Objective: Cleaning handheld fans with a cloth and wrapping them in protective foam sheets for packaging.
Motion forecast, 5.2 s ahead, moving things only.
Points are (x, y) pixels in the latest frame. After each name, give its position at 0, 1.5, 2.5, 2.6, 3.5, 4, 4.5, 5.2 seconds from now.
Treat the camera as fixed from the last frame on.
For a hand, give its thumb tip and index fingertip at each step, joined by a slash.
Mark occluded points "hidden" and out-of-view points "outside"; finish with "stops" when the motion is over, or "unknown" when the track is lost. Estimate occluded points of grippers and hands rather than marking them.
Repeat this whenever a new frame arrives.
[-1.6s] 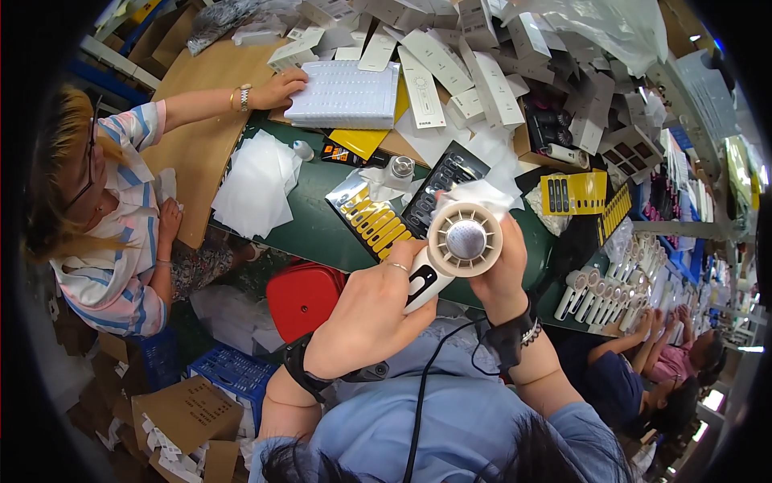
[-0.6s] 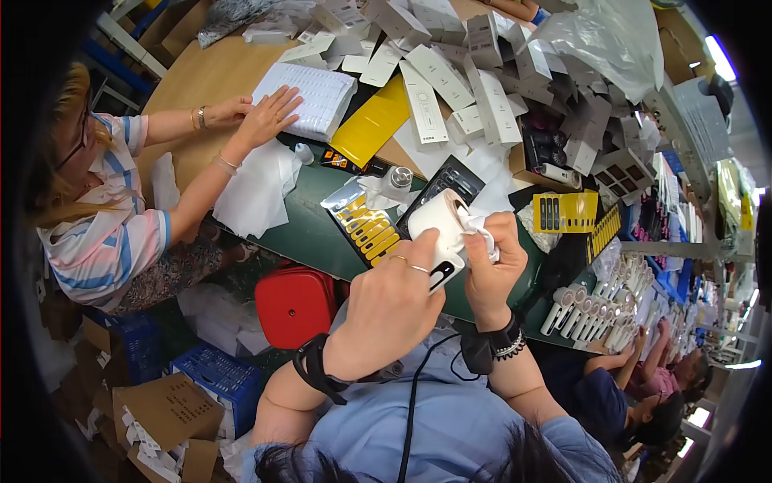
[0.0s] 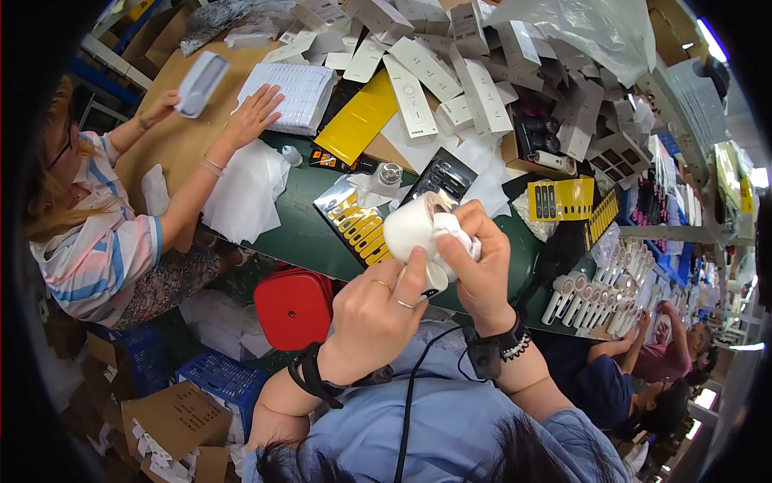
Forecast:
white handheld fan: (420, 242) (410, 256) (429, 257) (428, 257) (390, 235) (422, 232) (394, 259) (413, 252)
white cleaning cloth: (456, 237) (434, 248) (493, 220) (497, 221) (397, 259) (457, 283) (461, 280) (466, 276)
white sponge block: hidden (470, 220) (470, 220) (470, 220) (470, 220) (470, 220) (470, 220) (491, 244)
left hand: (413, 293)/(421, 254) (414, 288)/(402, 253) (421, 291)/(410, 259) (420, 292)/(409, 260) (398, 280)/(371, 252) (416, 267)/(399, 240) (397, 282)/(382, 260) (410, 284)/(402, 251)
right hand: (437, 251)/(449, 248) (433, 250)/(413, 229) (479, 201)/(460, 186) (488, 203)/(470, 188) (402, 287)/(408, 257) (473, 271)/(472, 261) (484, 244)/(486, 247) (484, 264)/(498, 229)

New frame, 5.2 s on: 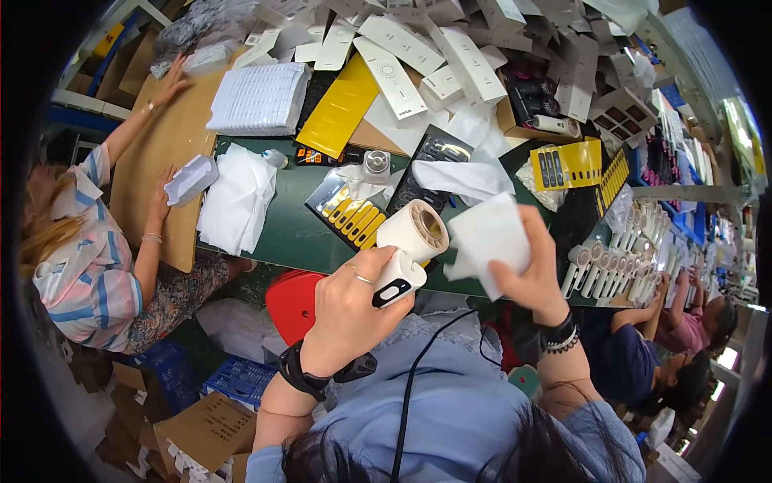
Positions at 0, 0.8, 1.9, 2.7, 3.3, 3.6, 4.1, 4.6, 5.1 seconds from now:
white handheld fan: (405, 251) (419, 260) (426, 268) (410, 264) (401, 231) (395, 235) (403, 231) (406, 256) (391, 247)
white cleaning cloth: (468, 270) hidden hidden hidden (463, 238) (416, 201) (469, 224) (456, 229) (447, 232)
white sponge block: (492, 233) (441, 255) (443, 227) (475, 199) (483, 196) stops
left hand: (407, 285)/(392, 253) (420, 295)/(409, 258) (428, 302)/(420, 266) (417, 298)/(378, 277) (414, 261)/(383, 236) (414, 263)/(385, 231) (411, 269)/(384, 235) (410, 286)/(399, 252) (395, 268)/(377, 237)
right hand: (488, 256)/(500, 213) (435, 264)/(461, 264) (442, 243)/(465, 235) (487, 191)/(489, 194) (490, 238)/(498, 208) (414, 250)/(397, 229) (482, 239)/(477, 213) (413, 234)/(391, 219) (444, 229)/(417, 218)

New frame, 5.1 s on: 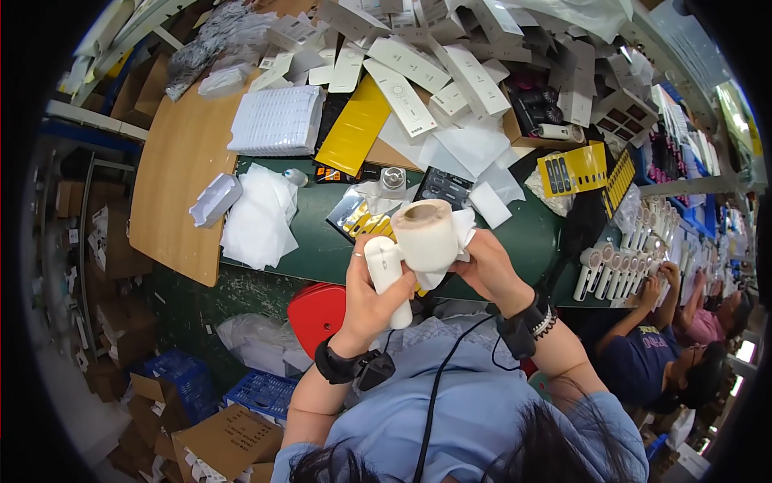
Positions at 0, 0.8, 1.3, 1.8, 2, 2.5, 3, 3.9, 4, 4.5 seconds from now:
white cleaning cloth: (458, 239) (443, 220) (454, 236) (444, 212) (456, 223) (442, 222) hidden hidden hidden hidden
white sponge block: (490, 204) (490, 204) (490, 204) (490, 204) (490, 204) (490, 204) (483, 201) (459, 223) (454, 229) (445, 248)
left hand: (412, 272)/(395, 245) (435, 291)/(419, 252) (428, 300)/(434, 268) (438, 296)/(432, 259) (437, 292)/(426, 252) (424, 266)/(439, 257) (376, 243)/(420, 255) (406, 238)/(438, 256) (402, 236)/(437, 255) (396, 224)/(436, 251)
right hand: (455, 236)/(431, 227) (429, 217)/(413, 189) (452, 209)/(426, 200) (433, 241)/(419, 221) (438, 220)/(422, 202) (451, 199)/(431, 185) (489, 208)/(495, 197) (468, 250)/(443, 228) (468, 247)/(442, 224) (460, 254)/(436, 234)

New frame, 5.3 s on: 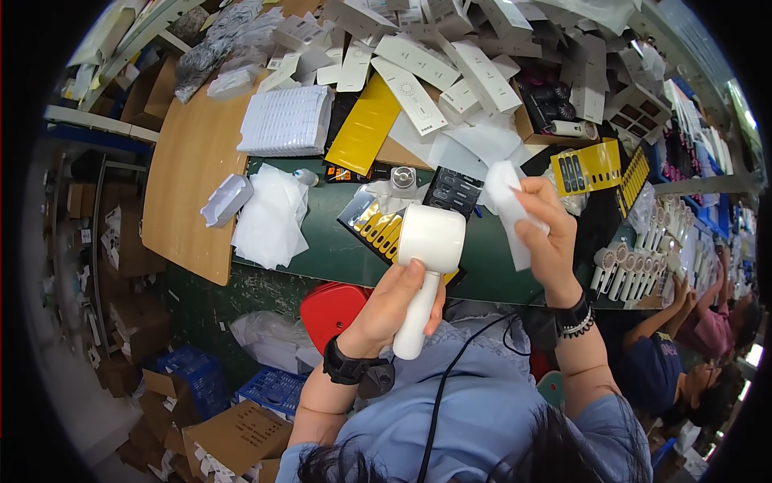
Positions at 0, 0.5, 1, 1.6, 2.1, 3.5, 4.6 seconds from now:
white handheld fan: (426, 268) (438, 287) (437, 293) (380, 238) (398, 247) (400, 221) (382, 250)
white cleaning cloth: hidden hidden hidden (521, 234) (405, 205) (443, 275) (477, 242)
white sponge block: (511, 211) (488, 213) (512, 219) (506, 224) stops
left hand: (414, 256)/(450, 267) (451, 308)/(445, 253) (416, 283)/(426, 246) (383, 234)/(400, 233) (381, 221)/(419, 244) (397, 231)/(399, 220) (272, 265)/(267, 252)
right hand: (517, 224)/(504, 194) (495, 220)/(480, 199) (506, 222)/(519, 205) (520, 224)/(520, 211) (429, 209)/(412, 180) (449, 254)/(441, 243) (390, 286)/(390, 275)

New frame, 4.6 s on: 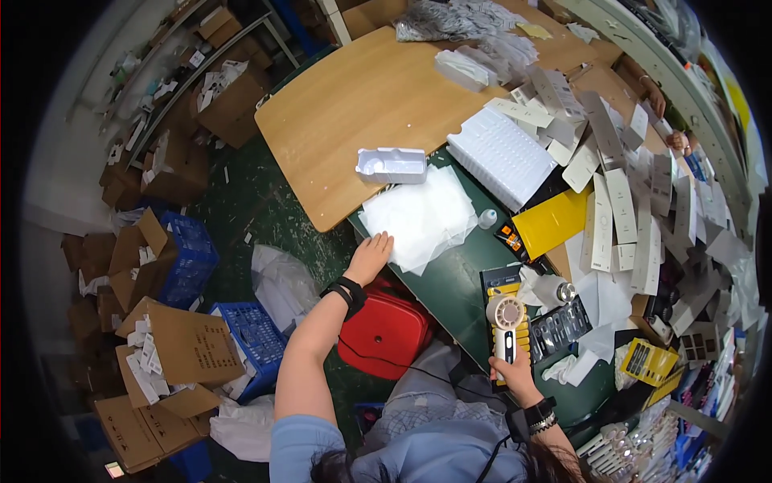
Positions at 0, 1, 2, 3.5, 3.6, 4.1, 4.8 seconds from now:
white handheld fan: (505, 330) (491, 307) (488, 310) (449, 298) (451, 297) (446, 299) (444, 306)
white foam sleeve: hidden (445, 266) (444, 267) (439, 260) (439, 259) (430, 257) (435, 263)
left hand: (381, 254)/(388, 240) (443, 275)/(431, 272) (438, 272)/(433, 271) (437, 267)/(443, 263) (439, 274)/(445, 270) (431, 263)/(433, 258) (433, 274)/(438, 279)
right hand: (490, 362)/(495, 353) (495, 323)/(485, 325) (492, 325)/(482, 329) (458, 316)/(467, 296) (458, 314)/(466, 294) (454, 319)/(462, 299) (446, 330)/(451, 293)

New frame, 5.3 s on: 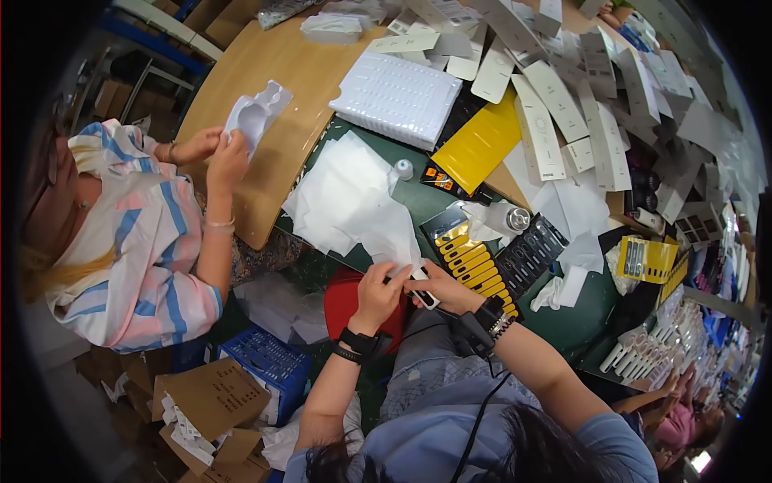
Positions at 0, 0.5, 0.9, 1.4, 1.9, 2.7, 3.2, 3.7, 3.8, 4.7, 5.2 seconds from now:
white handheld fan: (417, 281) (440, 279) (457, 277) (460, 285) (480, 272) (411, 270) (436, 252) (404, 236) (381, 216) (314, 109) (317, 109)
white foam sleeve: (388, 232) (406, 260) (440, 286) (450, 302) (476, 280) (412, 281) (429, 257) (401, 236) (380, 220) (313, 109) (317, 109)
left hand: (395, 273)/(401, 264) (427, 292)/(426, 291) (472, 337)/(471, 336) (512, 348)/(507, 347) (489, 334)/(487, 332) (414, 280)/(429, 268) (405, 327)/(407, 300) (396, 277)/(383, 238) (378, 246)/(365, 213) (315, 139)/(303, 124) (307, 129)/(294, 112)
right hand: (409, 285)/(407, 264) (434, 294)/(435, 269) (465, 301)/(476, 257) (469, 297)/(457, 285) (492, 294)/(484, 284) (486, 285)/(482, 254) (446, 238)/(450, 203) (417, 229)/(428, 190) (432, 224)/(442, 188) (494, 279)/(493, 265) (482, 298)/(490, 283)

